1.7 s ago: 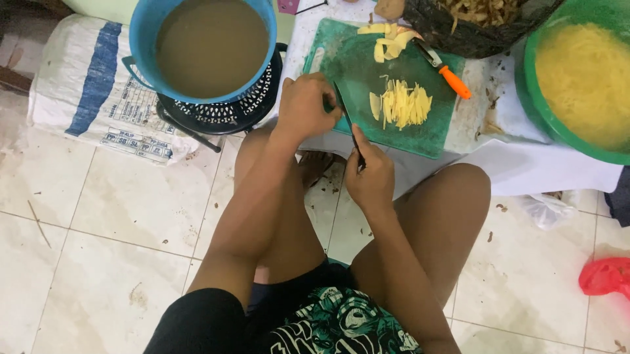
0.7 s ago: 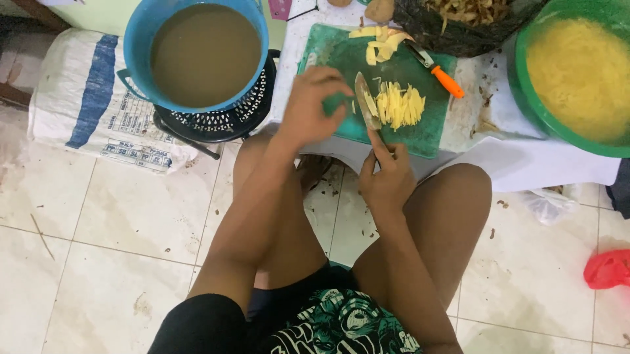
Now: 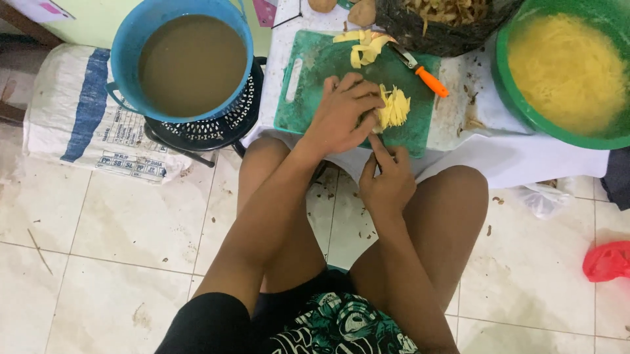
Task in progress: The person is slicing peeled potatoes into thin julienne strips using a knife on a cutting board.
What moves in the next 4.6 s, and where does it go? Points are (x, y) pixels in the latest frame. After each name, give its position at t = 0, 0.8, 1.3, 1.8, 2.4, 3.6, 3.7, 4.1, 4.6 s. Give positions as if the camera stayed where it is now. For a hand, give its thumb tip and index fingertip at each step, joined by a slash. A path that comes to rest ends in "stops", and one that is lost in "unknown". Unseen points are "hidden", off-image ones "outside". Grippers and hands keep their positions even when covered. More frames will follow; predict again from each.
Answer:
black-handled knife: (375, 131) (416, 133) (412, 136) (352, 145) (348, 139) (339, 132) (338, 129) (346, 140) (339, 137)
short potato slice: (355, 58) (356, 58) (339, 71) (315, 108) (328, 115) stops
left hand: (374, 110)/(381, 111) (345, 67)/(359, 51) (332, 72)/(343, 68) (312, 109)/(312, 102) (320, 116)/(323, 112) (325, 118)/(329, 117) stops
right hand: (379, 153)/(369, 133) (410, 159)/(422, 136) (407, 161)/(420, 138) (361, 168)/(358, 143) (355, 163)/(353, 141) (346, 160)/(344, 137) (345, 153)/(342, 131) (352, 164)/(350, 141) (348, 165)/(344, 141)

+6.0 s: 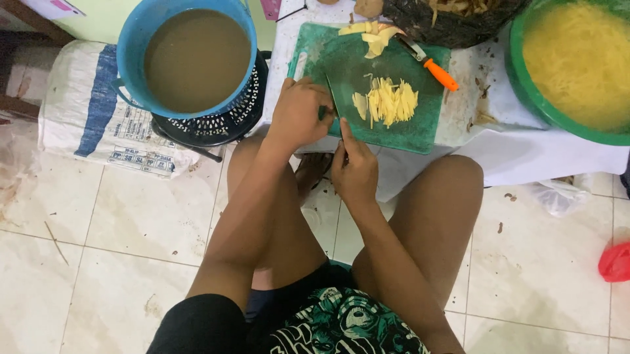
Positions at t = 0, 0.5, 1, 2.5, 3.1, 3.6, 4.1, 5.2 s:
black-handled knife: (339, 117) (340, 125) (339, 121) (344, 118) (337, 125) (346, 120) (356, 119) (382, 120)
short potato slice: (333, 112) (333, 113) (336, 111) (331, 114) (329, 110) (342, 107) (349, 103) hidden
left hand: (331, 114)/(332, 112) (331, 114)/(331, 112) (328, 115)/(329, 116) (327, 113)/(327, 113) (324, 113)/(324, 113) (324, 113)/(326, 115) (324, 102)/(332, 90) (360, 81)/(369, 62)
right hand: (344, 144)/(344, 120) (348, 154)/(345, 131) (343, 149)/(343, 124) (348, 144)/(348, 119) (344, 151)/(343, 127) (351, 145)/(352, 121) (362, 146)/(359, 124) (382, 145)/(389, 120)

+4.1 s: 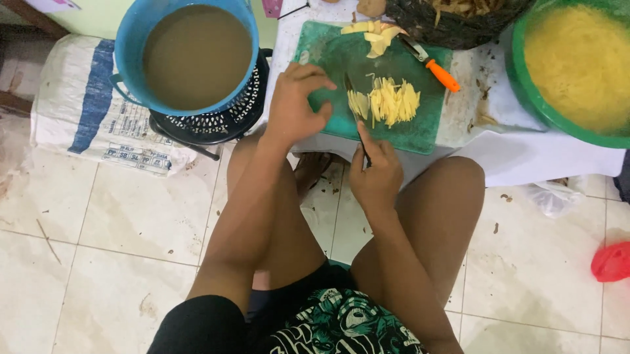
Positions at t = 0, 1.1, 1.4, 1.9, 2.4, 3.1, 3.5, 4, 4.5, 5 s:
black-handled knife: (358, 120) (386, 121) (422, 121) (435, 122) (403, 127) (347, 134) (343, 133) (345, 118) (337, 127) (335, 125)
long potato slice: (378, 46) (378, 46) (378, 46) (391, 40) (351, 77) (328, 107) stops
left hand: (327, 103)/(336, 90) (364, 82)/(374, 63) (379, 39)/(385, 22) (382, 42)/(392, 30) (348, 74)/(347, 68) (325, 109)/(328, 107) stops
right hand: (364, 147)/(362, 124) (385, 146)/(392, 121) (421, 147)/(434, 124) (434, 148)/(446, 126) (405, 151)/(412, 130) (356, 159)/(355, 136) (350, 161)/(347, 137) (350, 144)/(349, 122) (344, 154)/(342, 131) (342, 151)/(340, 127)

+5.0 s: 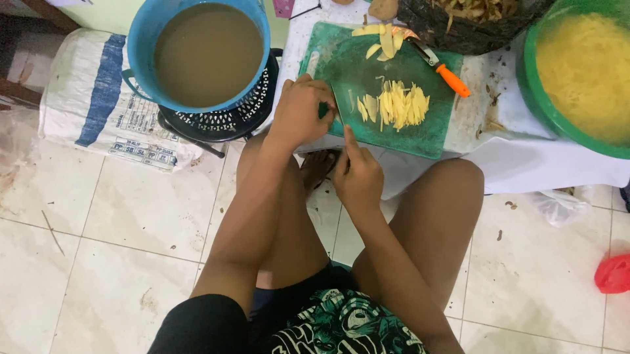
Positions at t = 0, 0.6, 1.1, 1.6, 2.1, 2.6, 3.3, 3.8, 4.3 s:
black-handled knife: (343, 125) (350, 124) (341, 128) (351, 125) (351, 127) (382, 120) (430, 122) (388, 130) (361, 132)
long potato slice: (335, 110) (335, 109) (332, 108) (332, 109) (349, 105) hidden hidden hidden hidden
narrow potato slice: (365, 30) (365, 30) (365, 30) (365, 30) (365, 30) (365, 30) (371, 27) (342, 75) (349, 105)
left hand: (332, 111)/(334, 110) (331, 110)/(333, 110) (328, 110)/(330, 108) (327, 109)/(328, 109) (314, 90)/(318, 83) (327, 81)/(331, 74) (365, 31)/(369, 19) (336, 73)/(334, 75) (340, 106)/(340, 101)
right hand: (349, 151)/(347, 128) (356, 150)/(356, 128) (348, 155)/(347, 133) (356, 151)/(357, 127) (356, 153)/(358, 129) (383, 147)/(389, 122) (427, 148)/(441, 125) (388, 157)/(393, 132) (365, 157)/(368, 132)

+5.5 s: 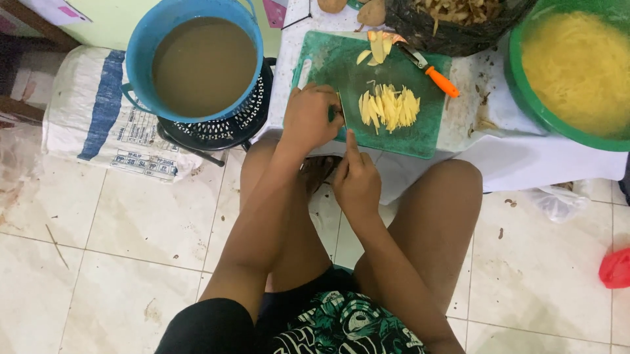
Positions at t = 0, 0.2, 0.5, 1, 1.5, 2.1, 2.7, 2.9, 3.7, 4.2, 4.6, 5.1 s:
black-handled knife: (346, 129) (345, 122) (358, 125) (346, 131) (344, 121) (344, 130) (351, 121) (353, 123) (340, 128) (347, 122) (357, 124) (383, 119)
left hand: (338, 117)/(338, 113) (338, 116)/(338, 113) (337, 114)/(339, 111) (337, 116)/(337, 113) (336, 116)/(335, 113) (335, 116)/(336, 112) (334, 116)/(334, 115) (334, 116)/(333, 115) (330, 109)/(332, 108) (328, 104)/(329, 106) (323, 88)/(324, 82) (379, 115)/(382, 111)
right hand: (351, 159)/(352, 132) (350, 151)/(352, 126) (359, 152)/(362, 127) (350, 160)/(352, 134) (348, 151)/(350, 126) (348, 160)/(349, 135) (354, 150)/(357, 124) (356, 153)/(358, 129) (345, 156)/(345, 131) (353, 151)/(354, 126) (360, 153)/(361, 125) (386, 148)/(379, 129)

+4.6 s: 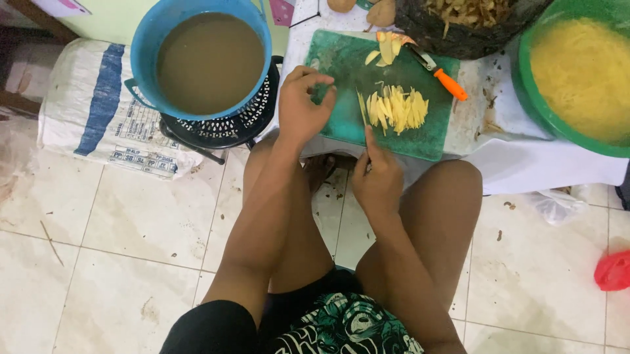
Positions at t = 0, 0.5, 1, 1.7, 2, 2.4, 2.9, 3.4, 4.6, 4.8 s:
black-handled knife: (365, 125) (393, 121) (399, 121) (400, 125) (399, 127) (415, 129) (410, 127) (419, 127) (371, 140) (368, 142)
pile of julienned potato strips: (399, 108) (408, 108) (413, 107) (414, 107) (418, 107) (399, 108) stops
small potato slice: (385, 48) (385, 48) (385, 48) (385, 48) (385, 48) (385, 48) (382, 44) (372, 53) (351, 112) (353, 113)
left hand: (332, 88)/(334, 82) (389, 117)/(392, 112) (399, 112)/(398, 113) (411, 113)/(407, 121) (417, 103)/(406, 117) (394, 51)/(399, 55) (385, 38)/(384, 31) (373, 46)/(373, 31) (345, 113)/(345, 111) (349, 110)/(352, 106)
right hand: (368, 154)/(369, 127) (394, 150)/(388, 130) (403, 148)/(397, 128) (405, 152)/(399, 131) (402, 152)/(397, 131) (414, 150)/(423, 127) (418, 147)/(418, 128) (421, 146)/(426, 126) (377, 161)/(377, 139) (375, 165)/(373, 143)

